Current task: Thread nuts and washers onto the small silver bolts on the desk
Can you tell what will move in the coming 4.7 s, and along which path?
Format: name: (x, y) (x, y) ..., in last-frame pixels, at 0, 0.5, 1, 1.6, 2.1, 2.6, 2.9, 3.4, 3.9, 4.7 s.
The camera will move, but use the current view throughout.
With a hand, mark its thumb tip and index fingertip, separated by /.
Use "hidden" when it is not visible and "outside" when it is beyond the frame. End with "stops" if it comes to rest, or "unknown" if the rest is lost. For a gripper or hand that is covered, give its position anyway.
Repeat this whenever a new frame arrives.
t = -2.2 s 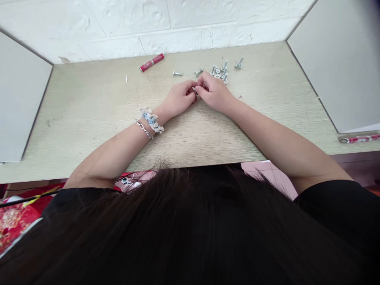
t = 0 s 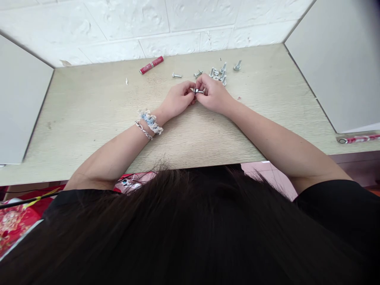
small silver nut: (195, 91) (194, 90) (193, 89) (196, 95) (199, 100) stops
left hand: (192, 94)/(199, 92) (192, 93)/(199, 93) (194, 95)/(201, 90) (194, 97)/(196, 99) (196, 97)/(196, 98) (196, 96)/(198, 96) (196, 96)/(198, 97) (198, 91)/(195, 96) (197, 70)/(192, 96) (194, 78)/(191, 96)
right hand: (193, 96)/(196, 91) (191, 92)/(192, 89) (190, 91)/(193, 89) (191, 94)/(192, 93) (192, 91)/(191, 89) (192, 91)/(191, 89) (189, 91)/(190, 89) (189, 85)/(192, 86) (193, 80)/(190, 86) (190, 85)/(192, 88)

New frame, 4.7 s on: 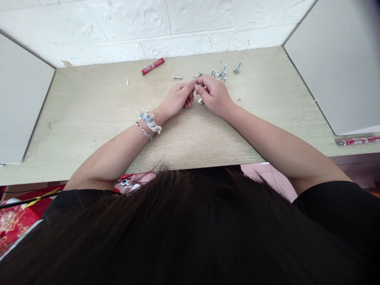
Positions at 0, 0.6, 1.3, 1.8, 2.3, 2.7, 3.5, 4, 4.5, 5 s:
right hand: (191, 86)/(192, 89) (189, 90)/(192, 88) (188, 89)/(193, 94) (188, 89)/(194, 96) (191, 90)/(192, 88) (189, 90)/(192, 91) (189, 88)/(193, 100) stops

